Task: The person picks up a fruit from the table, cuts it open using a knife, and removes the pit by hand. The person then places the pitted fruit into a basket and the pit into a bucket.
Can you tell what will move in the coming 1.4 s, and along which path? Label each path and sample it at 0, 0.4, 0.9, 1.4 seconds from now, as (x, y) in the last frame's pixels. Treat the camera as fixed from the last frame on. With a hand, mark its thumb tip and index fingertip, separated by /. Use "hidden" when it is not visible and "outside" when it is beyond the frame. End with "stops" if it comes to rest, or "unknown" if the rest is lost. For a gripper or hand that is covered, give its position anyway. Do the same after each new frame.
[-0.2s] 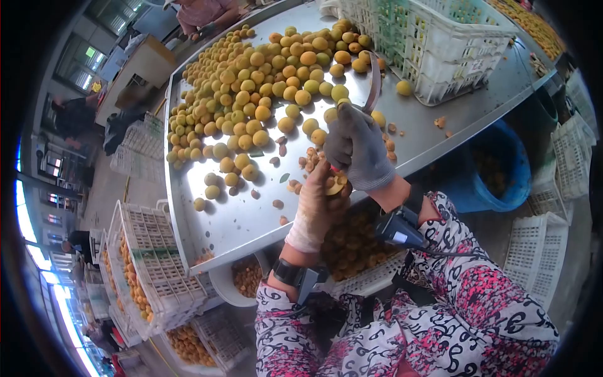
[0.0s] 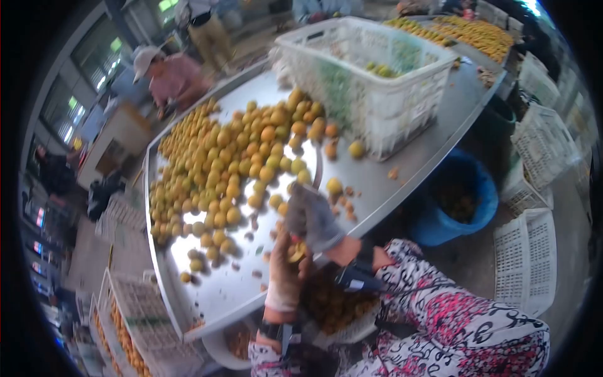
curved knife with red handle: (304, 191) (313, 187) (253, 290) (258, 252)
left hand: (279, 236)/(302, 252) (274, 234)/(300, 249) (277, 235)/(292, 234) (249, 230)/(268, 219)
right hand: (296, 186)/(300, 205) (297, 183)/(299, 203) (252, 288)/(257, 278) (269, 255)/(269, 242)

